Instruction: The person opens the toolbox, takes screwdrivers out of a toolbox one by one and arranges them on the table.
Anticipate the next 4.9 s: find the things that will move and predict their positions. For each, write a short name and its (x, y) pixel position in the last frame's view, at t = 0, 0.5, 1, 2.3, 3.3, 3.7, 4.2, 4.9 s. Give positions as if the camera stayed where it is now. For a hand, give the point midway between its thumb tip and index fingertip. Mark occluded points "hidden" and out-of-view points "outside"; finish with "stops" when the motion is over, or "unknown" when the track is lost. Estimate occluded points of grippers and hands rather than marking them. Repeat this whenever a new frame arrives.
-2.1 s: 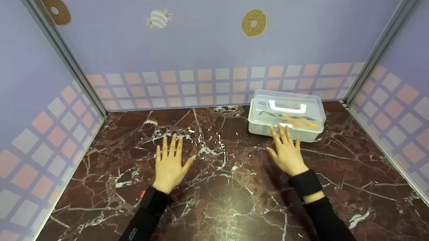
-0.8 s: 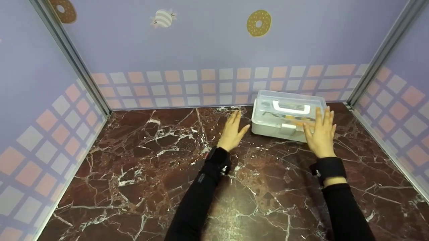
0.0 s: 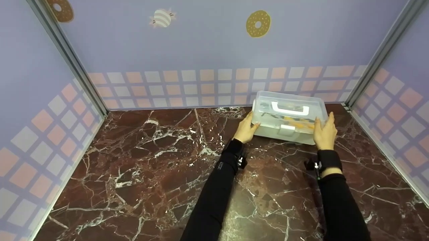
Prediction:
white toolbox with clear lid: (290, 117) (289, 118) (285, 121) (262, 133) (239, 142) stops
left hand: (253, 114) (254, 115) (253, 122) (228, 138) (203, 150) (202, 148) (205, 142) (205, 142)
right hand: (323, 112) (321, 114) (316, 115) (291, 126) (271, 135) (271, 135) (266, 136) (236, 160)

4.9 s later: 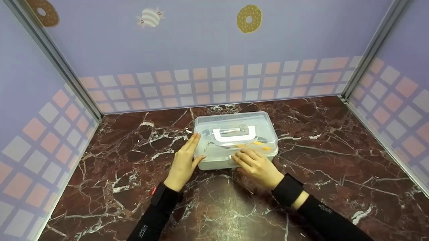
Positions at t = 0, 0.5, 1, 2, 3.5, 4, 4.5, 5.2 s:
right hand: (233, 159) (233, 156) (232, 157) (230, 158) (233, 172) (234, 174) (234, 171) (261, 141)

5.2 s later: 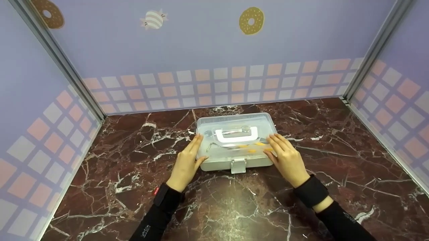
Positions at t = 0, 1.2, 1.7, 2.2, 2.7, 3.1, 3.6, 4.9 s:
left hand: (203, 144) (212, 155) (196, 133) (199, 136) (205, 145) (211, 150) (216, 159) (219, 161)
right hand: (263, 142) (261, 128) (256, 129) (257, 128) (253, 123) (248, 119) (243, 114) (247, 135)

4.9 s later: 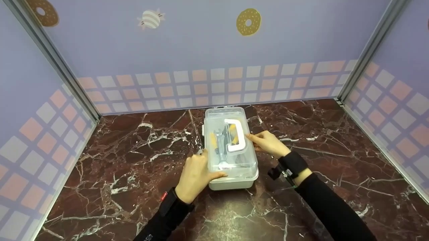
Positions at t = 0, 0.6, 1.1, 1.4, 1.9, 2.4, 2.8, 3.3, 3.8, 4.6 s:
white toolbox with clear lid: (230, 147) (230, 148) (228, 147) (227, 146) (226, 145) (223, 144) (222, 143) (218, 143) (212, 145) (205, 149)
left hand: (217, 161) (217, 159) (213, 161) (204, 155) (202, 148) (210, 142) (204, 146) (189, 140) (171, 140) (152, 157)
right hand: (244, 136) (244, 136) (243, 127) (242, 124) (238, 124) (223, 118) (218, 115) (237, 116) (246, 135) (245, 139)

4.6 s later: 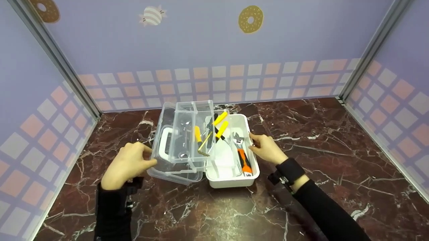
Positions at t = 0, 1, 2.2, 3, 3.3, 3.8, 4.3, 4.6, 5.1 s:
left hand: (153, 154) (151, 172) (154, 151) stops
right hand: (246, 137) (246, 137) (246, 138) (246, 137) (246, 137) (232, 128) (211, 134) (209, 130) (211, 134)

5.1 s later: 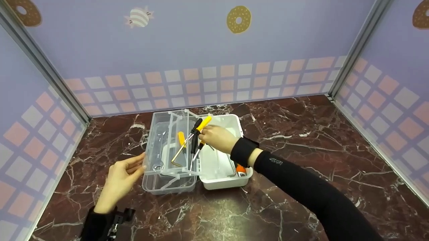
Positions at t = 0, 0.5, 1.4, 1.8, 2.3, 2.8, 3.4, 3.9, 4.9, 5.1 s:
yellow-handled screwdriver with black collar: (201, 144) (206, 141) (228, 126) (245, 126) (259, 131) (261, 142) (259, 149) stops
right hand: (203, 135) (211, 130) (232, 126) (246, 128) (257, 135) (260, 145) (259, 150) (258, 149) (256, 134) (249, 127)

